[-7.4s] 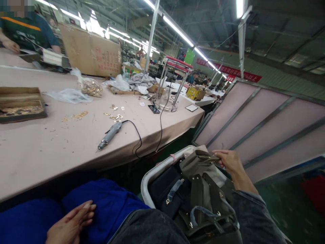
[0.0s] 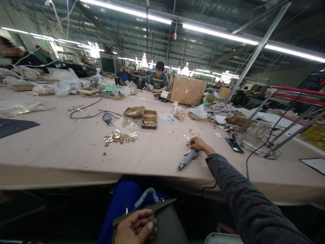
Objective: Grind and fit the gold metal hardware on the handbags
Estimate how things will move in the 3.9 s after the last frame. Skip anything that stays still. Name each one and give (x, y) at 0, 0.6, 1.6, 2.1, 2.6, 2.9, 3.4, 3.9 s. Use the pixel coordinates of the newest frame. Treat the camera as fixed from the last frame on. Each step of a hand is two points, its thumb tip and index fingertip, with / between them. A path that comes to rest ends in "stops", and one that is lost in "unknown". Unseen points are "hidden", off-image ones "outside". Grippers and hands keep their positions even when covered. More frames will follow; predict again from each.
gold metal clasp plate: (188, 143) (158, 209) (152, 219) (154, 220) (155, 224) (155, 226) (155, 221) (155, 224)
right hand: (191, 146)/(191, 145) (161, 203)/(159, 202) (154, 218)/(155, 219) (156, 224)/(153, 217) (157, 227)/(154, 222) (155, 230)/(154, 224) (154, 229)/(157, 240) (154, 230)/(159, 243)

